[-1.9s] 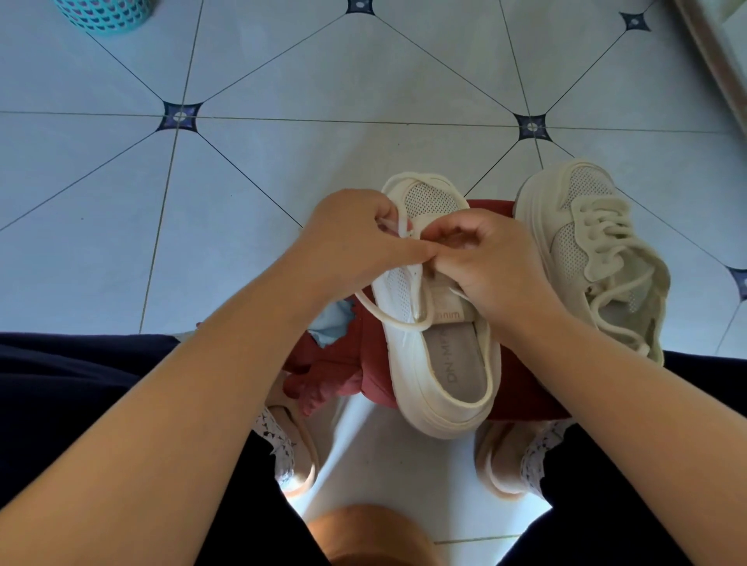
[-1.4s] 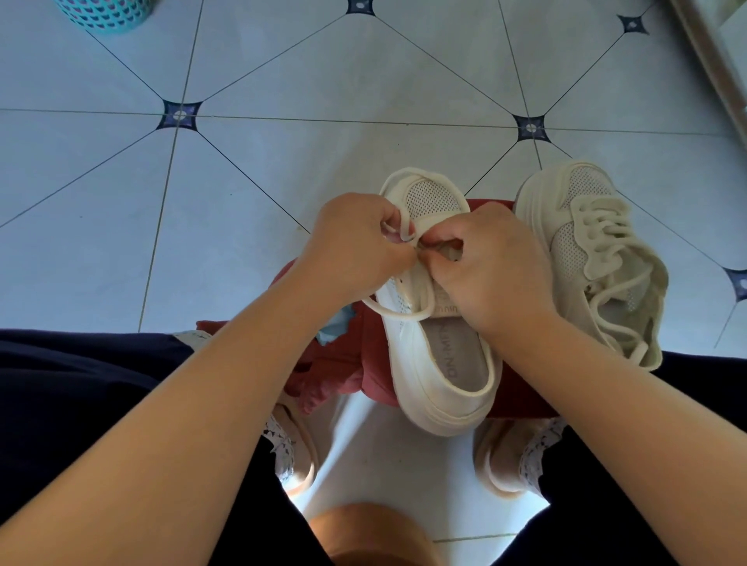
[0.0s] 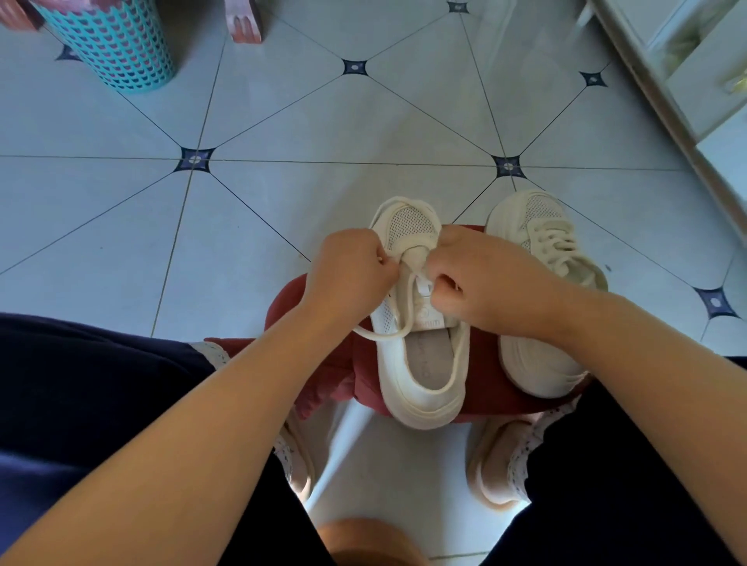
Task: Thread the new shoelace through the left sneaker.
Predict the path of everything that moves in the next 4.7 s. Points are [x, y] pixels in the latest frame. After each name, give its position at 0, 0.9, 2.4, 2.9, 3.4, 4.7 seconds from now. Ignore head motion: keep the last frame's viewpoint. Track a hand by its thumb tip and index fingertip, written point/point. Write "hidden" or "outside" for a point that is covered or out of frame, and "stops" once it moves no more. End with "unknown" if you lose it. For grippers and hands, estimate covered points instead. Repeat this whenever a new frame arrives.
cream mesh sneaker: [418, 315] [438, 326] [432, 321] [430, 320] [435, 324] [426, 325]
cream shoelace: [407, 306] [439, 299] [433, 287] [430, 286] [446, 290] [377, 336]
left hand: [387, 250]/[375, 267] [417, 259]/[414, 271] [413, 253]/[408, 264] [404, 255]/[397, 271] [423, 256]/[412, 255] [406, 337]/[406, 335]
right hand: [434, 282]/[459, 290] [514, 255]/[556, 270] [452, 247]/[458, 251] [454, 256]/[457, 281] [486, 265]/[487, 268] [439, 268]/[456, 279]

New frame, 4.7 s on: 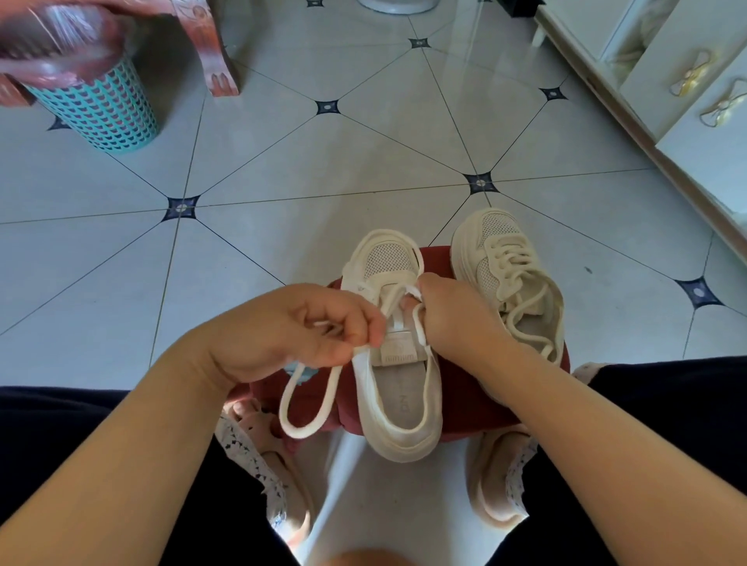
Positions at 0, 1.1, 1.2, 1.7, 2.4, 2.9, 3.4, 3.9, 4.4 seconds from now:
cream shoelace: [338, 362] [416, 272] [416, 280] [407, 297] [385, 274] [405, 288] [401, 301] [364, 311] [395, 288]
left hand: [351, 361]/[353, 359] [384, 289]/[374, 294] [385, 276]/[375, 287] [395, 268]/[385, 277] [350, 235]/[352, 261] [392, 284]/[377, 280] [394, 285]/[386, 294] [363, 321]/[358, 327] [358, 245]/[363, 240]
right hand: [401, 289]/[418, 298] [439, 243]/[449, 248] [432, 253]/[436, 255] [394, 296]/[406, 275] [407, 292]/[405, 276] [388, 305]/[400, 265] [398, 294]/[414, 280] [403, 290]/[417, 276] [438, 209]/[449, 210]

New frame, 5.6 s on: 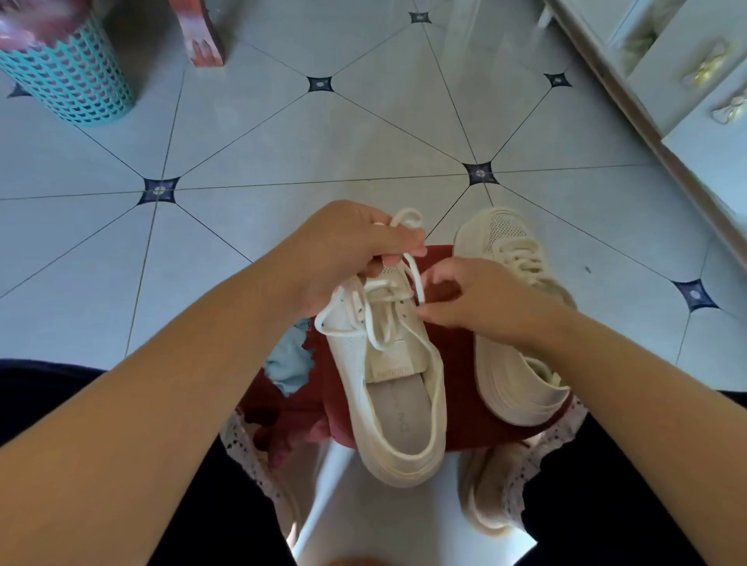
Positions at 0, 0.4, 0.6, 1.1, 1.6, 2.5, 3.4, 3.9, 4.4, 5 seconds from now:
cream shoelace: [379, 292] [404, 299] [410, 290] [411, 290] [416, 288] [403, 286] [410, 281] [387, 292] [372, 309] [403, 292]
left hand: [425, 242]/[414, 257] [412, 309]/[402, 302] [396, 296]/[398, 302] [392, 301]/[403, 302] [406, 300]/[418, 303] [386, 285]/[376, 305] [403, 290]/[412, 294] [400, 294]/[374, 298] [390, 341]/[397, 332] [400, 292]/[385, 311]
right hand: [413, 311]/[413, 297] [416, 288]/[420, 284] [420, 271]/[421, 263] [409, 282]/[415, 267] [404, 289]/[422, 276] [407, 291]/[433, 310] stops

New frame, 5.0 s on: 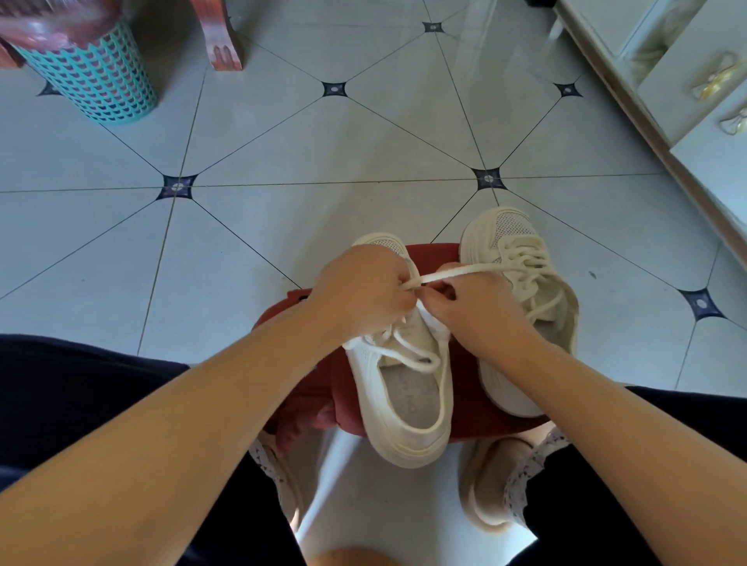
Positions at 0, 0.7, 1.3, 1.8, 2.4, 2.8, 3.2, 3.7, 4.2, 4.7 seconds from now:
cream shoelace: [411, 284] [388, 356] [383, 343] [381, 355] [383, 352] [386, 345] [379, 345] [385, 350] [383, 338] [400, 308]
left hand: [408, 284]/[393, 301] [377, 348]/[409, 313] [347, 253]/[344, 264] [344, 270]/[348, 285] [357, 282]/[369, 286] [358, 278]/[356, 293] [362, 281]/[355, 302] [378, 301]/[371, 273] [383, 288]/[378, 275] [368, 295]/[376, 280]
right hand: [416, 283]/[435, 301] [412, 285]/[421, 295] [404, 270]/[393, 272] [380, 302]/[367, 283] [381, 302]/[368, 278] [383, 299]/[368, 279] [387, 304]/[368, 273] [388, 293]/[377, 266] [402, 267]/[393, 256] [428, 272]/[408, 281]

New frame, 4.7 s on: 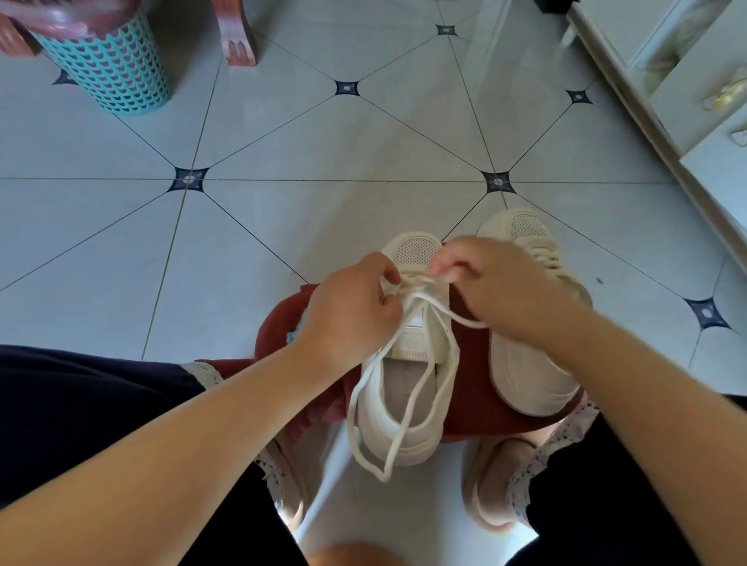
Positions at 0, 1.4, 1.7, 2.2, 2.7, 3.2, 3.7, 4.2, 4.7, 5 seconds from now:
cream mesh sneaker: [411, 347] [387, 334] [391, 335] [391, 334] [395, 335] [396, 335] [397, 335] [396, 334] [393, 334] [387, 333]
cream shoelace: [418, 303] [391, 283] [392, 285] [393, 280] [419, 274] [413, 274] [393, 349] [394, 354] [396, 346] [381, 297]
left hand: [386, 290]/[394, 276] [350, 275]/[354, 263] [360, 279]/[365, 260] [357, 281]/[360, 263] [396, 285]/[395, 276] [407, 283]/[404, 272] [416, 283]/[406, 271] [388, 274]/[389, 279] [377, 274]/[386, 276] [343, 231]/[355, 238]
right hand: [447, 269]/[427, 277] [473, 230]/[467, 225] [440, 270]/[438, 257] [423, 234]/[434, 235] [465, 255]/[433, 254] [434, 270]/[417, 274] [420, 275]/[414, 259] [420, 291]/[405, 272] [398, 285]/[396, 282] [399, 287]/[392, 278]

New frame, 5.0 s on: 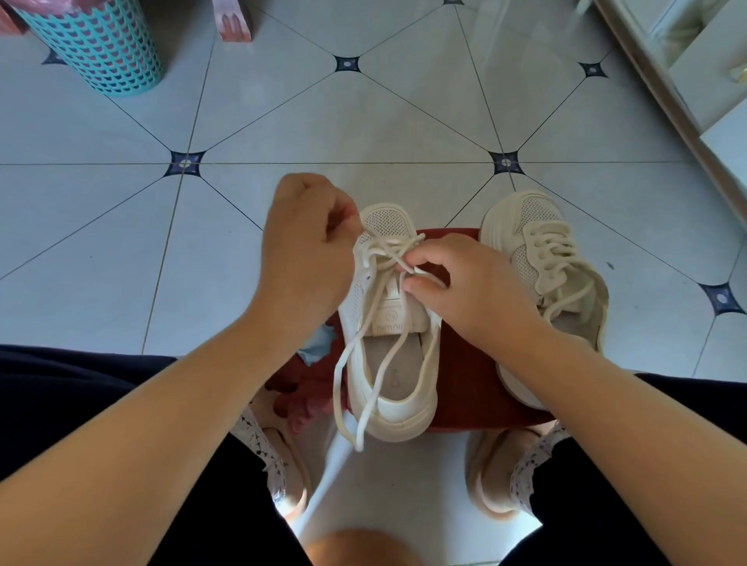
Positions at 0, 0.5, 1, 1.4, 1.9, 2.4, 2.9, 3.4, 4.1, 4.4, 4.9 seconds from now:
cream mesh sneaker: [389, 324] [387, 322] [391, 324] [393, 309] [399, 311] [394, 316] [390, 308] stops
cream shoelace: [383, 286] [376, 265] [400, 318] [390, 237] [414, 296] [373, 282] [380, 273] [379, 260] [384, 256] [404, 300] [407, 298]
left hand: [341, 217]/[353, 224] [304, 124]/[314, 112] [404, 240]/[400, 253] [346, 104]/[343, 127] [418, 245]/[406, 263] [394, 208]/[391, 214] [345, 131]/[378, 104] [355, 149]/[388, 101] [390, 201]/[401, 177] [380, 267]/[384, 261] [373, 265]/[384, 257]
right hand: [401, 276]/[394, 266] [405, 274]/[398, 264] [401, 275]/[399, 266] [410, 264]/[396, 260] [406, 264]/[424, 232] [415, 258]/[423, 236] [402, 249]/[415, 222] [433, 194]/[429, 202] [388, 212]/[380, 204] [401, 255]/[391, 256] [408, 257]/[405, 254]

